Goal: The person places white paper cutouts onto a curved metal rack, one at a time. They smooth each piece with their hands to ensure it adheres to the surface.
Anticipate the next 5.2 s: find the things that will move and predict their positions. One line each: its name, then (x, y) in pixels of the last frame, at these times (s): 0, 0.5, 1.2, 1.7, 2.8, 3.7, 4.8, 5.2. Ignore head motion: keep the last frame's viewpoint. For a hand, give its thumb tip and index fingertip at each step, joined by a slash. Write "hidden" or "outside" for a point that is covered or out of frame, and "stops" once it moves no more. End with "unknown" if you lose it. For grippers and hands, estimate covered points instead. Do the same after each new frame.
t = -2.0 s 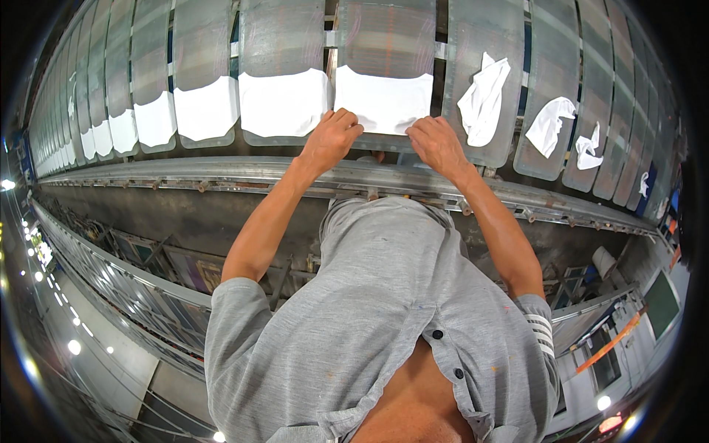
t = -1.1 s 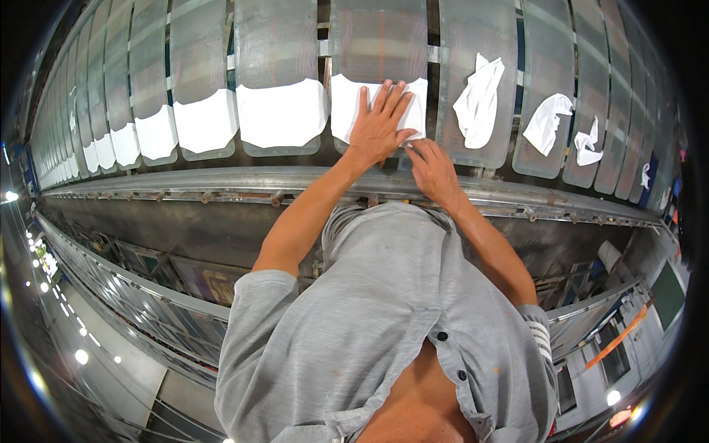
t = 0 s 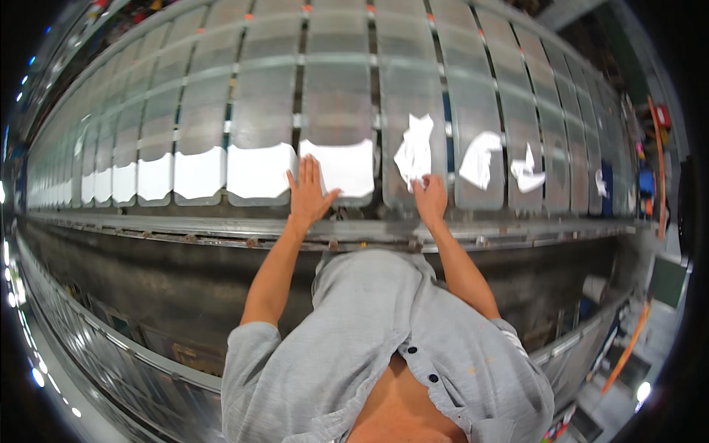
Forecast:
white fabric cutout: (414, 152) (430, 179) (464, 168) (455, 186) (437, 148) (421, 187) (426, 115) (416, 152)
left hand: (339, 190)/(314, 161) (432, 185)/(430, 192) (450, 164)/(449, 169) (439, 175)/(441, 173) (399, 140)/(402, 135) (356, 194)/(352, 199) (346, 118)/(338, 105) (352, 161)/(339, 148)
right hand: (416, 180)/(423, 181) (453, 172)/(446, 169) (462, 192)/(455, 182) (489, 201)/(488, 195) (486, 154)/(480, 153) (463, 199)/(465, 200) (487, 141)/(488, 141) (463, 169)/(468, 174)

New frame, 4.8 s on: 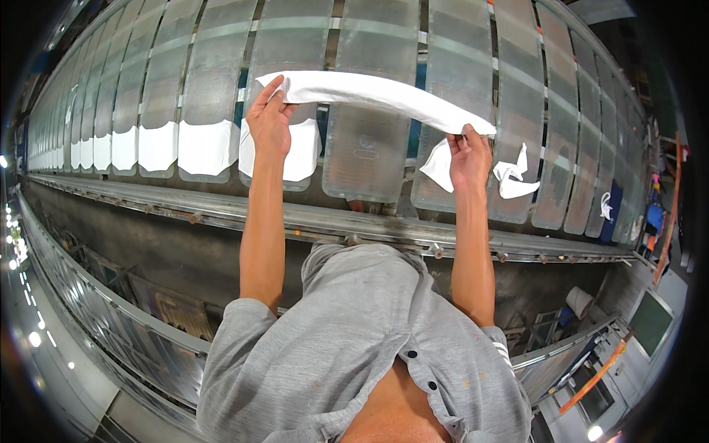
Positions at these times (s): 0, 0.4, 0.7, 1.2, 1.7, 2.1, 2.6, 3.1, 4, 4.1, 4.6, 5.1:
white fabric cutout: (377, 93) (372, 135) (369, 143) (369, 147) (369, 149) (367, 150) (367, 153) (366, 155) (364, 156) (365, 157) (368, 155) (359, 156)
left hand: (285, 94)/(280, 79) (302, 138)/(292, 121) (300, 147)/(288, 131) (304, 155)/(286, 137) (305, 156)/(288, 139) (302, 157)/(287, 136) (300, 159)/(285, 136) (300, 161)/(285, 138) (302, 164)/(287, 139) (302, 163)/(285, 139) (376, 162)/(352, 131) (413, 183)/(394, 142)
right hand: (465, 129)/(468, 130) (436, 156)/(442, 163) (434, 166)/(439, 175) (433, 172)/(438, 182) (432, 173)/(437, 184) (433, 174)/(438, 182) (433, 177)/(437, 185) (432, 177)/(437, 188) (429, 178)/(432, 186) stops

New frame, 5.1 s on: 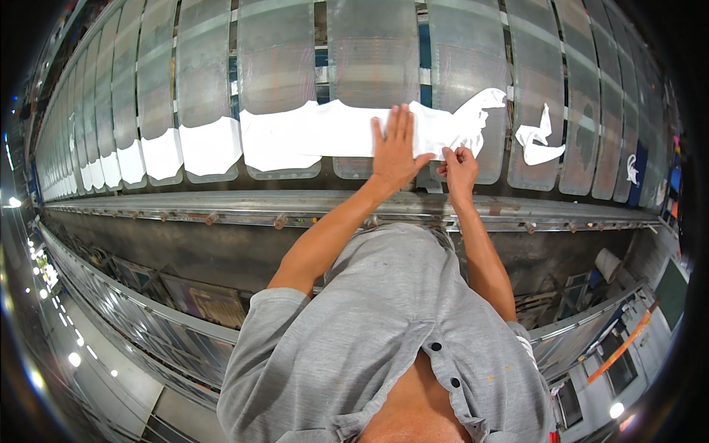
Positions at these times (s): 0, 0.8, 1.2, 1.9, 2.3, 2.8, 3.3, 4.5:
left hand: (430, 154)/(405, 113) (339, 140)/(302, 124) (359, 144)/(332, 124) (353, 150)/(350, 136) (365, 145)/(363, 137) (373, 136)/(371, 133) (367, 142)/(363, 132) (361, 166)/(361, 163)
right hand: (446, 149)/(447, 153) (417, 148)/(429, 133) (413, 124)/(421, 118) (412, 151)/(417, 139) (406, 147)/(410, 143) (409, 143)/(409, 139) (404, 142)/(407, 136) (407, 167)/(402, 163)

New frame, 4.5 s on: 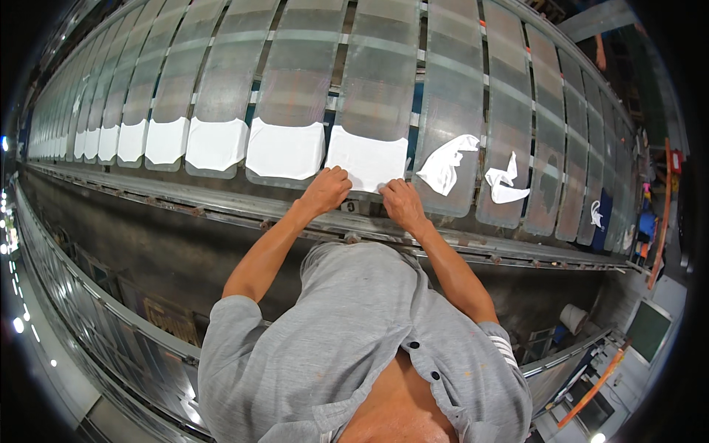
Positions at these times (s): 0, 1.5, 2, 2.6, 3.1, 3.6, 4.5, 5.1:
white fabric cutout: (445, 164) (445, 164) (445, 164) (445, 164) (445, 164) (445, 164) (452, 164) (474, 171)
left hand: (345, 192)/(346, 189) (385, 165)/(362, 131) (374, 184)/(352, 151) (358, 178)/(343, 151) (370, 179)/(350, 145) (377, 139)/(352, 112) (415, 154)/(412, 151) (460, 188)/(460, 184)
right hand: (387, 198)/(383, 193) (423, 192)/(424, 190) (443, 224)/(443, 222) (436, 231)/(435, 230) (436, 226)/(437, 225) (443, 218)/(442, 216) (464, 199)/(457, 199) (481, 197)/(473, 198)

